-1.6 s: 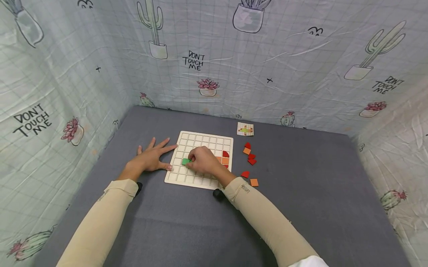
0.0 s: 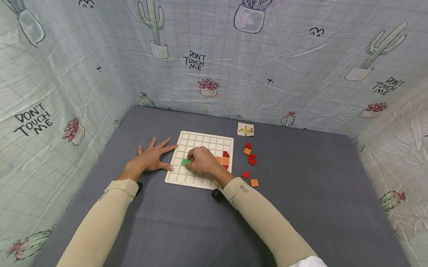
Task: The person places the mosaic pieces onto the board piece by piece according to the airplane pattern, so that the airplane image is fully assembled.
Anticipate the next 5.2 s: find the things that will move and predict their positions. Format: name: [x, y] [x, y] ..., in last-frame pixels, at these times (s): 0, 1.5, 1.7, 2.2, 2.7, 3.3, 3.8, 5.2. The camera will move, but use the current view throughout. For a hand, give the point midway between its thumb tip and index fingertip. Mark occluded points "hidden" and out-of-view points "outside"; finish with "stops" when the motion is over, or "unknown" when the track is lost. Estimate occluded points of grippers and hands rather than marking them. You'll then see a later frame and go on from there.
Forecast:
red quarter-circle tile: [246, 175] [246, 175] [246, 175] [246, 175] [246, 175] [246, 175] [246, 174] [214, 162]
right hand: [185, 164] [216, 156] [222, 156] [234, 155] [240, 155] [251, 166] [247, 177] [214, 166]

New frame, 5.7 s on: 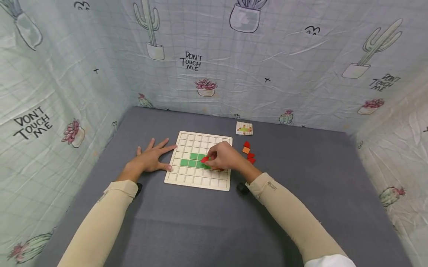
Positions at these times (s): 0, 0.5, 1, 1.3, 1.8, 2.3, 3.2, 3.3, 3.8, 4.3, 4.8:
red quarter-circle tile: [205, 159] [198, 158] [191, 157] [188, 155] stops
right hand: [205, 163] [198, 161] [192, 160] [188, 158] [186, 158] [185, 157] [204, 149] [212, 147] [245, 156] [252, 164] [250, 164]

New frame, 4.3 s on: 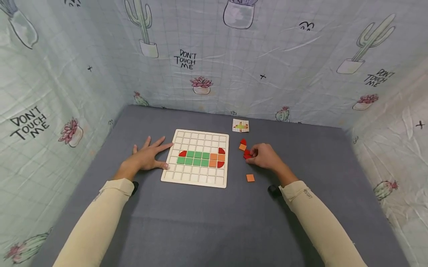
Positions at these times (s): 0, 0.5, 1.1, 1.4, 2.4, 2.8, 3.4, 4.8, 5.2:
red quarter-circle tile: [247, 156] [246, 157] [235, 157] [230, 156] [208, 157] [201, 157] [194, 158] [179, 159] [177, 159]
right hand: [248, 160] [246, 160] [235, 160] [229, 160] [208, 159] [201, 160] [193, 161] [179, 161] [176, 161]

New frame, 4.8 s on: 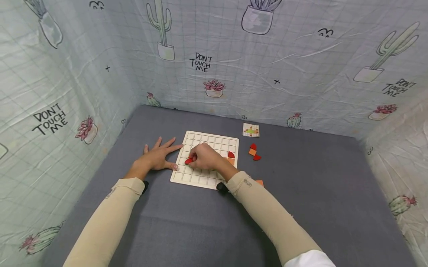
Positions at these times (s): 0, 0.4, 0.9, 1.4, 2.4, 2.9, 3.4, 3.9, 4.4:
right hand: [188, 163] [186, 163] [182, 163] [181, 162] [218, 151] [253, 151] [254, 154] stops

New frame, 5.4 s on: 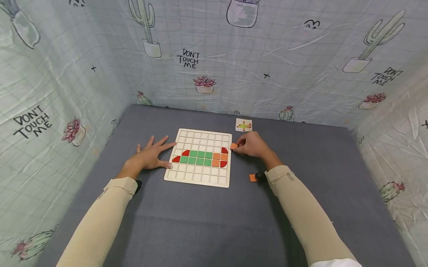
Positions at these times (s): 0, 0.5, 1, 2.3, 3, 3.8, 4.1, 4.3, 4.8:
orange square tile: [234, 146] [227, 147] [222, 148] [209, 148] [203, 147] stops
right hand: [234, 149] [227, 149] [220, 150] [208, 151] [203, 151] [201, 150] [201, 150] [201, 149] [204, 146]

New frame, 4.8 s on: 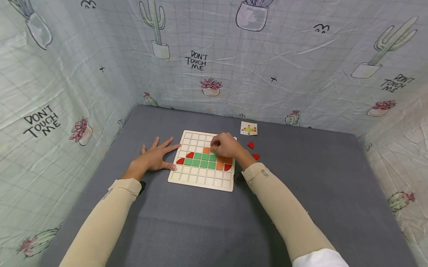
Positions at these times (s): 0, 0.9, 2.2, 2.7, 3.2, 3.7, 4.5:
red quarter-circle tile: [256, 156] [256, 157] [251, 152] [251, 152] [251, 153] [249, 152] [234, 147]
right hand: [209, 149] [254, 158] [251, 154] [250, 155] [252, 155] [250, 155] [235, 149]

